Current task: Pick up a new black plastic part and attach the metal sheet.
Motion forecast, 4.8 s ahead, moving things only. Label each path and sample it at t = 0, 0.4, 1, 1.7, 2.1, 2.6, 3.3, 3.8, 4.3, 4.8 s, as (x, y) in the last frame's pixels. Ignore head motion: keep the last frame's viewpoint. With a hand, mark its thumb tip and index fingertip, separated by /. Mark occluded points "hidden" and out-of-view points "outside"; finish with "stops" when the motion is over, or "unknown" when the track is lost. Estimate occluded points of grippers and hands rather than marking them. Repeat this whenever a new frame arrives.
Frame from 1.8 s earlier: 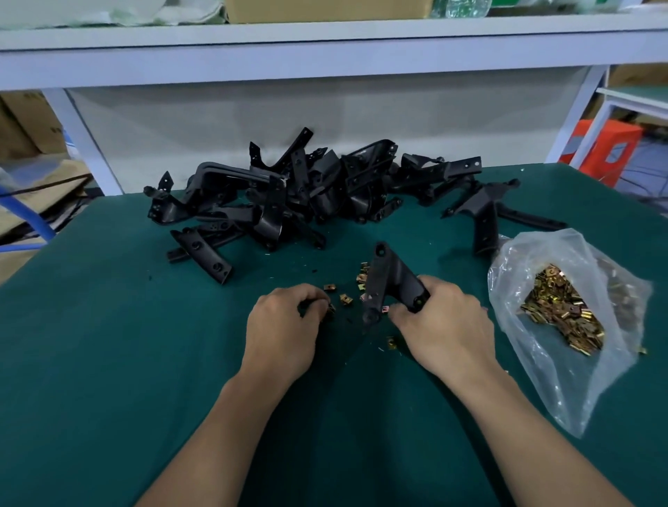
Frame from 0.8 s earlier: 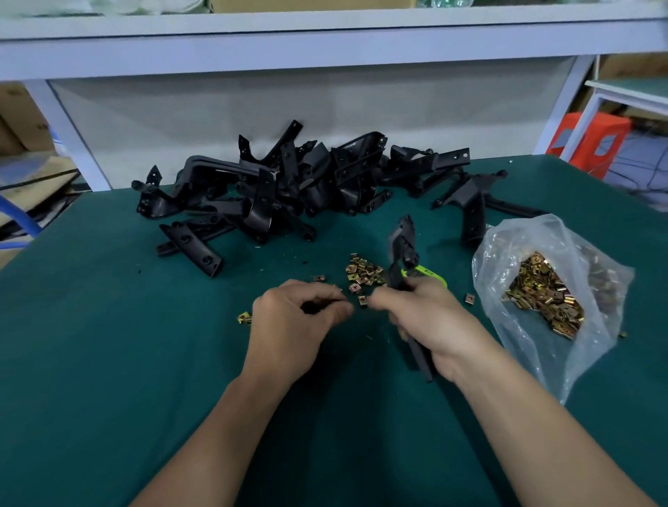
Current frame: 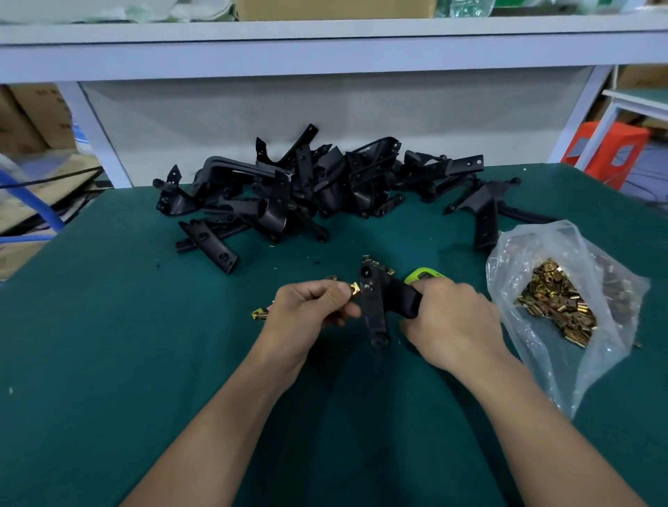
black plastic bracket: (389, 296) (389, 303) (389, 303) (381, 319) (377, 308) (383, 296) (395, 276) (393, 286) stops
small brass metal clip: (355, 289) (358, 293) (354, 294) (352, 316) (353, 298) (351, 296) (378, 254) (388, 251) (384, 259) (383, 266)
left hand: (349, 285)/(358, 297) (354, 289)/(360, 303) (352, 292)/(356, 306) (352, 312)/(342, 335) (349, 290)/(337, 321) (372, 298)/(350, 326) (335, 310)/(346, 305) (366, 322)/(374, 301) (342, 291)/(349, 296) (350, 297)/(354, 292)
right hand: (406, 315)/(409, 306) (402, 323)/(407, 310) (408, 326)/(412, 315) (410, 327)/(400, 312) (411, 322)/(400, 307) (411, 315)/(402, 305) (393, 294)/(403, 294) (379, 312)/(398, 326) (402, 305)/(411, 305) (405, 304)/(416, 296)

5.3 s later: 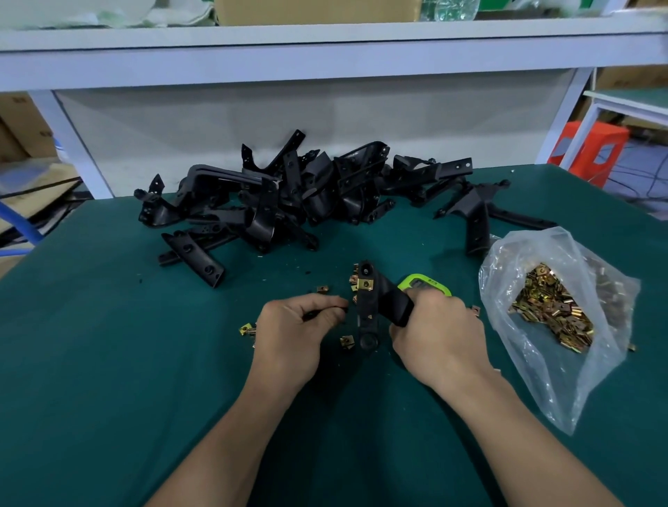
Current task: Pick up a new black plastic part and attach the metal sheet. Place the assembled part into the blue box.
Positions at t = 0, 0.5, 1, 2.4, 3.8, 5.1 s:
black plastic bracket: (384, 299) (383, 302) (384, 303) (391, 299) (382, 299) (514, 396)
small brass metal clip: (365, 284) (361, 288) (361, 289) (368, 282) (361, 280) (463, 313)
small brass metal clip: (344, 308) (337, 319) (322, 314) (361, 321) (360, 316) hidden
left hand: (339, 309)/(348, 301) (332, 308)/(338, 303) (320, 292)/(329, 296) (354, 316)/(368, 318) (384, 331)/(385, 322) (473, 326)/(448, 357)
right hand: (392, 319)/(401, 311) (396, 321)/(409, 321) (393, 321)/(404, 315) (401, 318)/(410, 311) (399, 319)/(407, 321) (488, 446)/(484, 401)

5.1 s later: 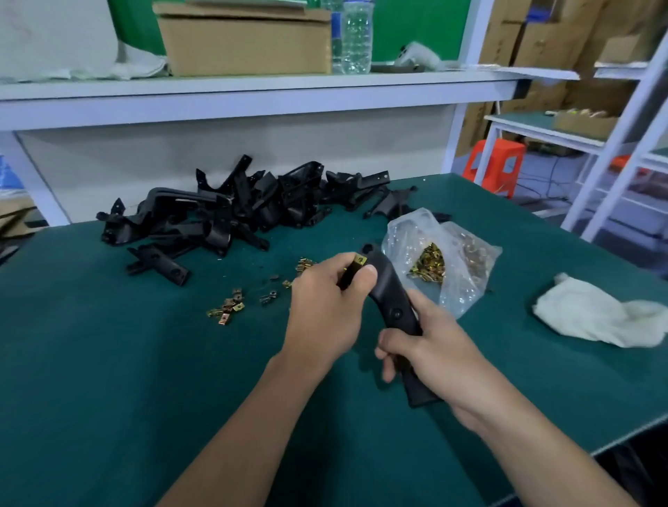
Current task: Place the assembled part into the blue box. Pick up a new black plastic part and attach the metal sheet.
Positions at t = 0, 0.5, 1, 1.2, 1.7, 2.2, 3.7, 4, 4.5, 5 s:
black plastic bracket: (392, 305) outside hidden hidden hidden hidden hidden hidden hidden hidden
black plastic bracket: hidden hidden hidden hidden hidden hidden (279, 261) (301, 303) (285, 284) (323, 281)
small brass metal clip: (359, 260) outside hidden hidden hidden hidden hidden hidden hidden hidden
left hand: (366, 267)/(354, 291) outside outside outside outside (324, 262)/(341, 256) (234, 260)/(241, 252) (244, 274)/(251, 260) (272, 298)/(276, 288) (258, 283)/(266, 272)
right hand: (381, 340)/(375, 311) outside outside outside outside (334, 284)/(313, 279) (276, 263)/(262, 239) (251, 344)/(249, 300) (305, 286)/(306, 274) (328, 292)/(345, 268)

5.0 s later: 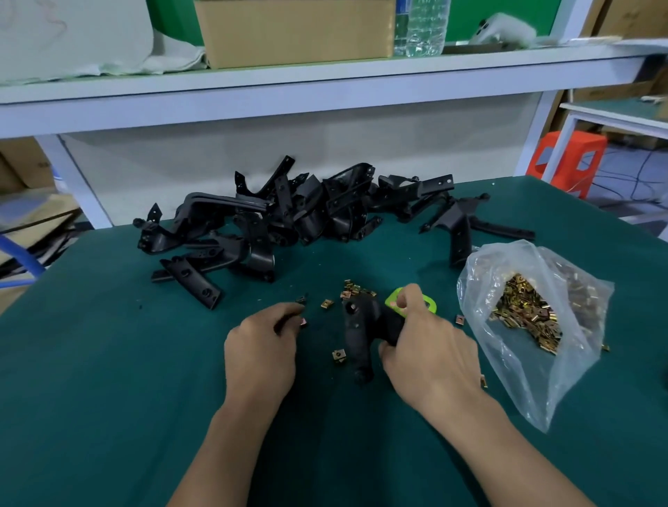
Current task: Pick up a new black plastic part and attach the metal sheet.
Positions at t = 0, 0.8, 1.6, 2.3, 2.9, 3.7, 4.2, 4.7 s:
black plastic bracket: (374, 323) (405, 298) (387, 318) (385, 320) (383, 326) (378, 337) (376, 324) (385, 316)
small brass metal clip: hidden hidden (350, 316) (354, 326) (352, 327) (354, 335) (362, 304) (374, 295)
left hand: (294, 317)/(304, 305) (365, 333)/(364, 320) (346, 321)/(338, 325) (352, 332)/(357, 307) (348, 327)/(353, 326) (353, 328)/(352, 343) (326, 300)/(331, 284) (342, 312)/(342, 297)
right hand: (379, 336)/(404, 311) (401, 317)/(424, 314) (387, 332)/(396, 304) (386, 334)/(394, 303) (383, 342)/(389, 310) (395, 344)/(395, 327) (378, 339)/(394, 334) (385, 333)/(394, 328)

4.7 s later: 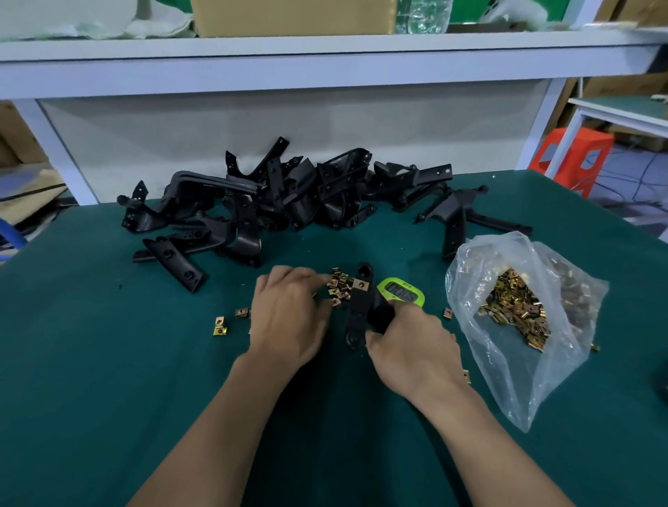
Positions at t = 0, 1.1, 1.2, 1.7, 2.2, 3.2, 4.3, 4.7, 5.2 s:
black plastic bracket: (371, 306) (386, 303) (393, 301) (382, 319) (404, 305) (377, 306) (366, 315) (362, 321) (367, 312)
small brass metal clip: (360, 284) (386, 274) (394, 272) (379, 301) (409, 279) (361, 296) (351, 298) (348, 302) (351, 297)
small brass metal clip: hidden (345, 314) (343, 314) (357, 322) (361, 317) (333, 307) (336, 336) (337, 343) (327, 319)
left hand: (326, 300)/(328, 285) (358, 330)/(351, 314) (356, 325)/(348, 317) (353, 321)/(358, 336) (360, 327)/(356, 321) (323, 301)/(332, 323) (329, 327)/(326, 351) (333, 332)/(324, 360) (349, 319)/(338, 356)
right hand: (369, 323)/(379, 319) (357, 324)/(361, 316) (361, 326)/(360, 314) (356, 329)/(360, 320) (352, 317)/(355, 312) (382, 320)/(385, 309) (375, 333)/(381, 317) (369, 344)/(379, 331) (382, 337)/(387, 324)

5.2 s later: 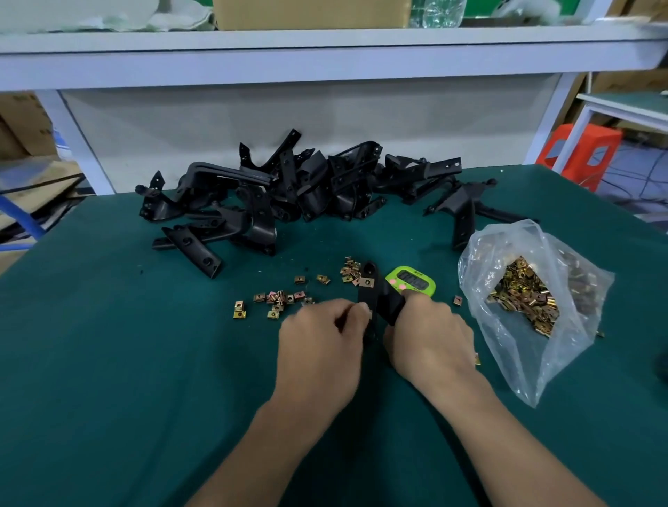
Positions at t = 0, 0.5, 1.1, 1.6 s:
black plastic bracket: (382, 297) (392, 289) outside hidden
small brass metal clip: (366, 282) (355, 247) outside hidden
small brass metal clip: (347, 301) (338, 277) hidden hidden
left hand: (366, 301)/(355, 337) (349, 283)/(358, 271) outside unknown
right hand: (395, 321)/(399, 309) (394, 346)/(383, 312) outside unknown

